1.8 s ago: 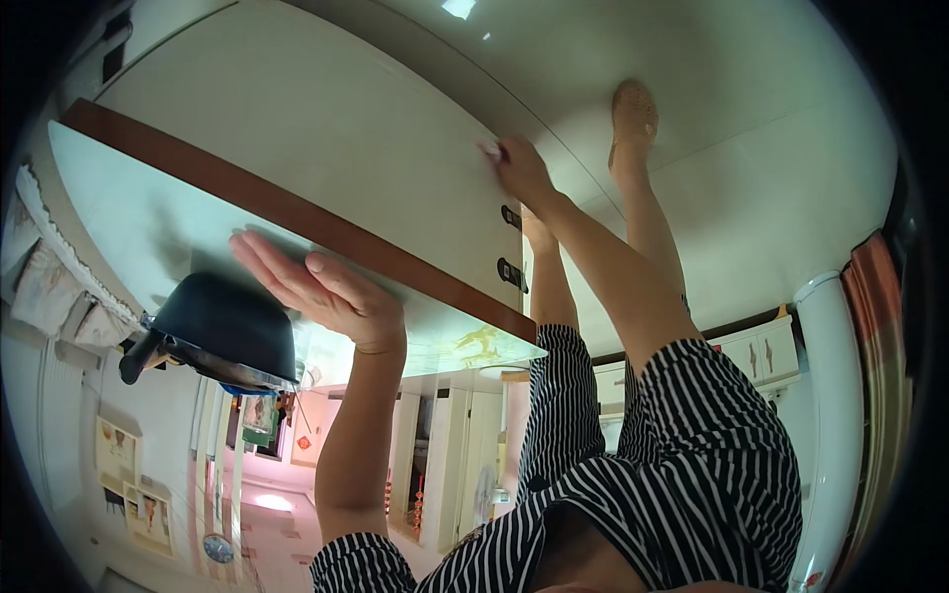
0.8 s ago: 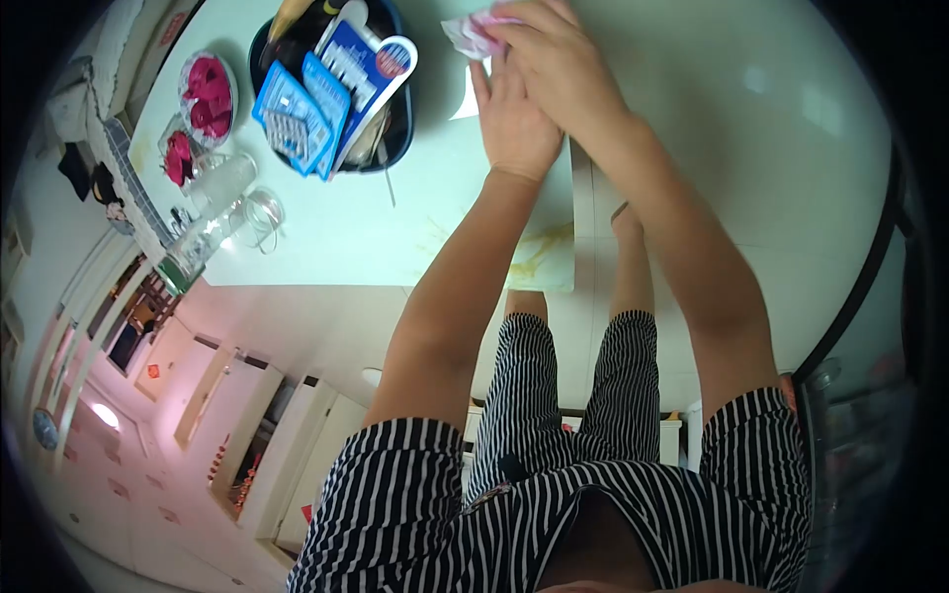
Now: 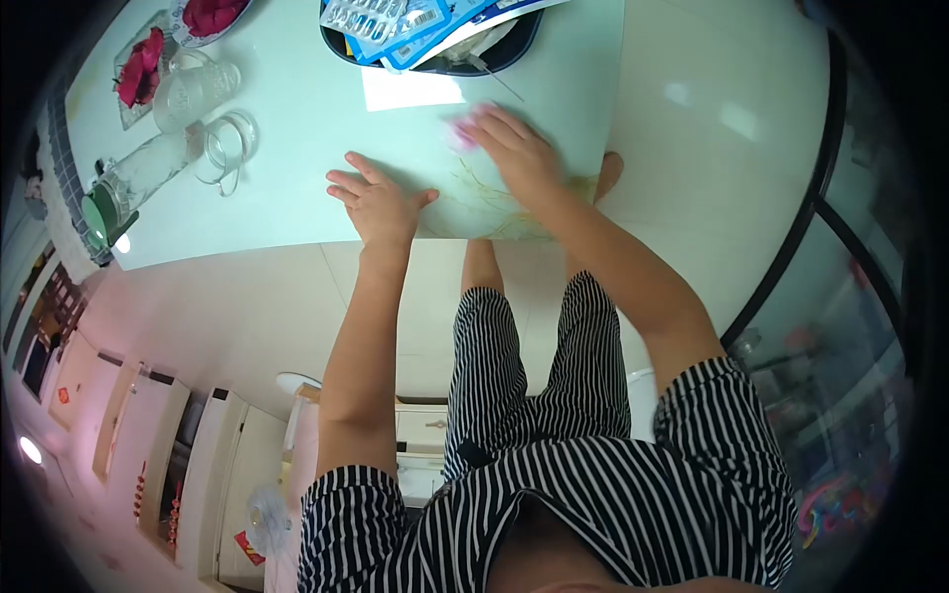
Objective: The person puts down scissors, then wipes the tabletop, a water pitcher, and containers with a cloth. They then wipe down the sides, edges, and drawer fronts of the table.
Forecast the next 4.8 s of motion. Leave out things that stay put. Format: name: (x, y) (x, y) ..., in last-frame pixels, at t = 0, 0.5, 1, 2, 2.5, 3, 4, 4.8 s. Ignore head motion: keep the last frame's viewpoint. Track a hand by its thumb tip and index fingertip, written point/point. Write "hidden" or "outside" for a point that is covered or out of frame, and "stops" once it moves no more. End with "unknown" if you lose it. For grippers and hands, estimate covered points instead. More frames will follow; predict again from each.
pink and white wiping cloth: (466, 132) (495, 167) (491, 161) outside hidden (616, 72) outside outside
left hand: (434, 196)/(343, 159) (432, 196)/(343, 159) (431, 197)/(343, 158) (426, 201)/(345, 159) (454, 182)/(403, 167) unknown
right hand: (492, 143)/(470, 119) (510, 171)/(489, 146) (502, 171)/(487, 143) outside outside (614, 72)/(609, 77) outside outside

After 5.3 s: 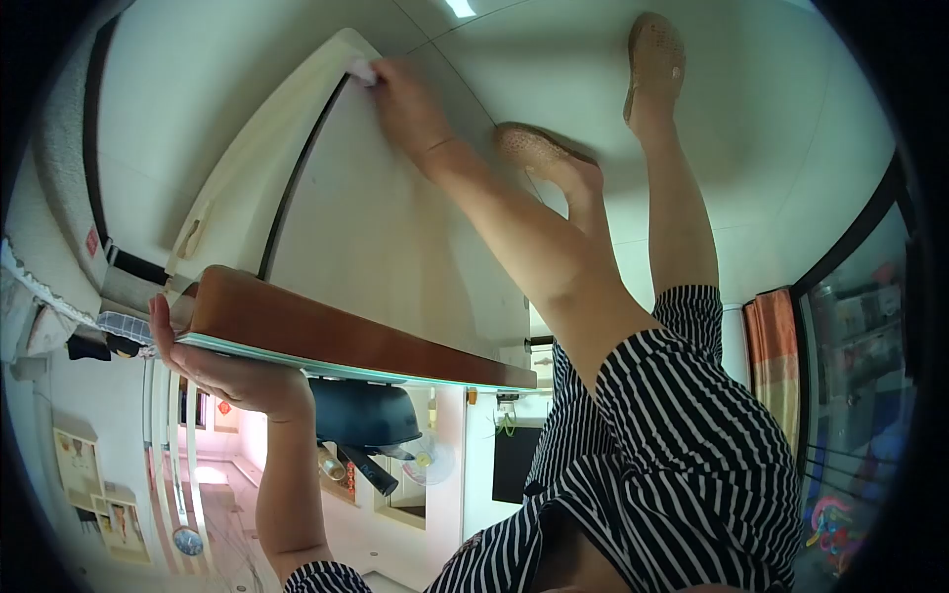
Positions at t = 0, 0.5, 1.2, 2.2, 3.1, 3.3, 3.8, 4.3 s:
pink and white wiping cloth: (362, 71) (496, 203) (197, 220) hidden (198, 313) (299, 356) (248, 394) (190, 421)
left hand: (184, 359)/(163, 299) (178, 345)/(148, 305) (158, 356)/(140, 314) (170, 348)/(126, 324) (237, 407)/(229, 395) (299, 425)/(282, 412) (231, 441)/(240, 426) (236, 453)/(246, 435)
right hand: (376, 96)/(363, 85) (490, 208)/(496, 199) (221, 270)/(222, 257) (204, 254)/(214, 245) (227, 307)/(240, 297) (292, 346)/(302, 336) (251, 393)/(258, 390) (189, 424)/(190, 418)

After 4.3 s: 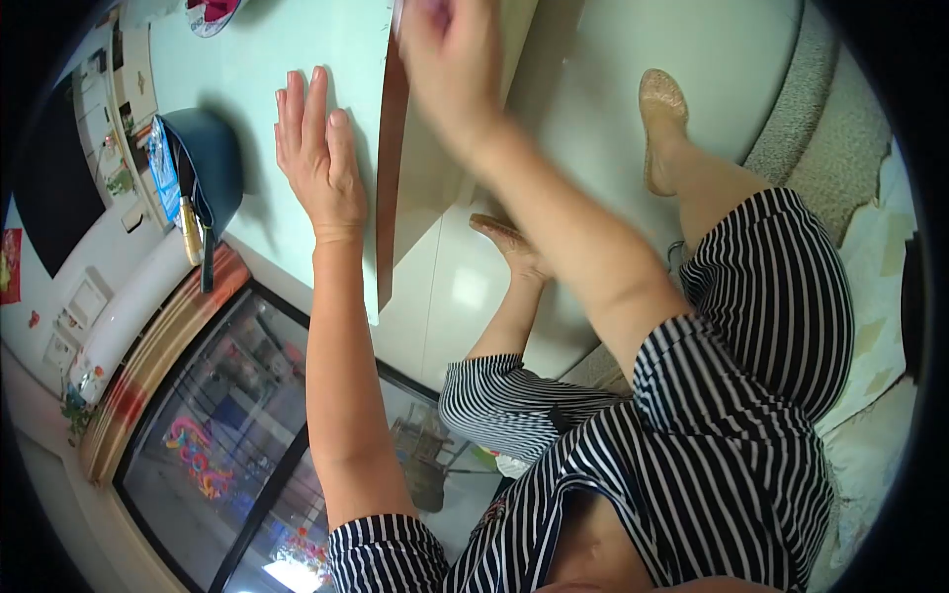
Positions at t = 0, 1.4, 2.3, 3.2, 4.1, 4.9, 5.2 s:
pink and white wiping cloth: (420, 12) (415, 38) outside hidden (423, 108) outside outside
right hand: (416, 8)/outside (418, 66)/(424, 43) outside outside (422, 87)/(423, 83) outside outside

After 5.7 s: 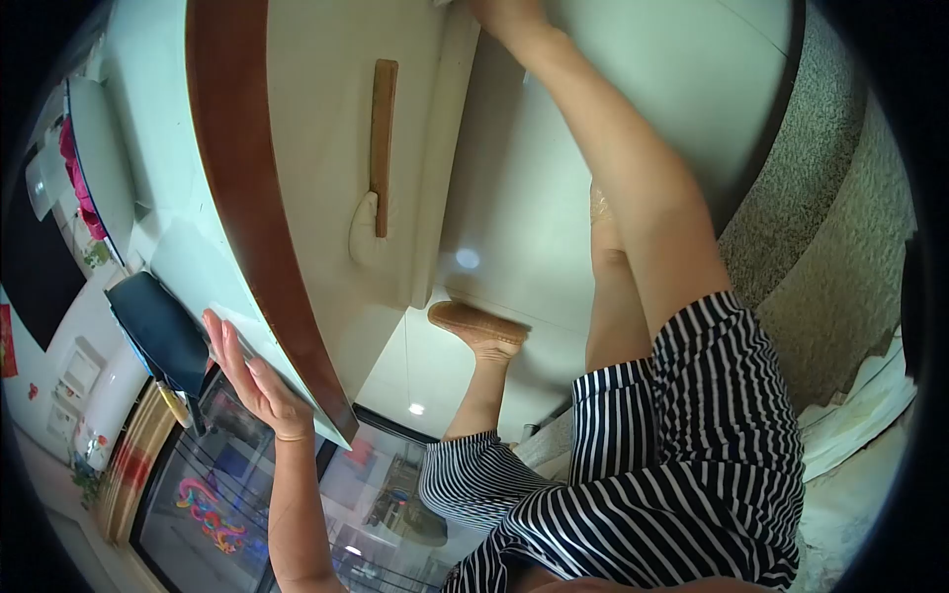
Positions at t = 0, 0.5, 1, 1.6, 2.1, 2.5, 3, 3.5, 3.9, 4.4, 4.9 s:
pink and white wiping cloth: (445, 3) (428, 176) (422, 229) (431, 187) (423, 164) (413, 258) (357, 370) (351, 341) (344, 332) (334, 169) (351, 116)
right hand: outside (446, 190)/(431, 184) (434, 249)/(425, 247) (444, 198)/(429, 196) (420, 163)/(421, 159) (408, 265)/(409, 259) (353, 349)/(347, 347) (350, 320)/(353, 305) (342, 305)/(335, 299) (335, 179)/(325, 170) (348, 136)/(333, 136)

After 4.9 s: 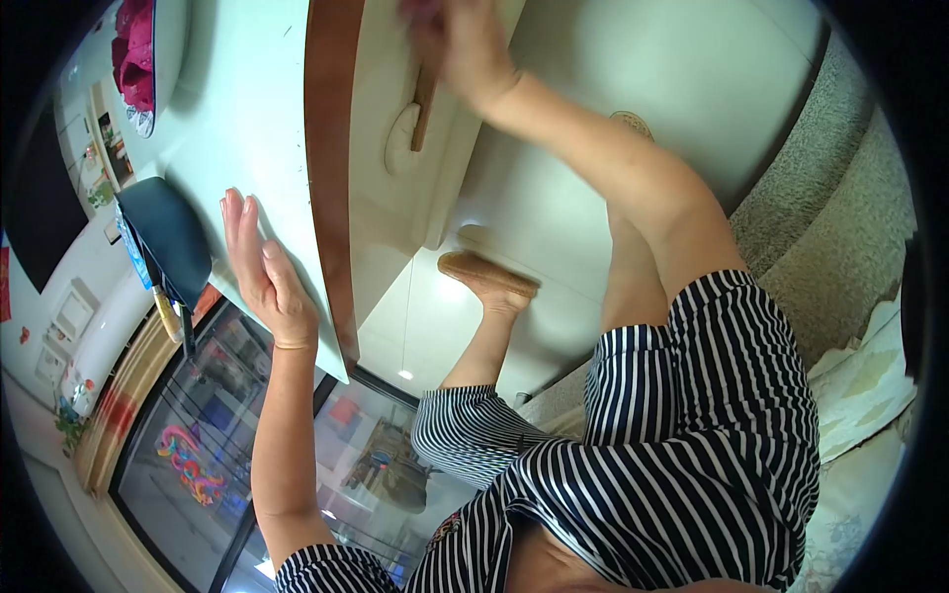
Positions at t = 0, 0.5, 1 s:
pink and white wiping cloth: (420, 18) (451, 5) (419, 92)
right hand: (411, 37)/(401, 30) (434, 22)/(420, 9) (426, 119)/(416, 110)

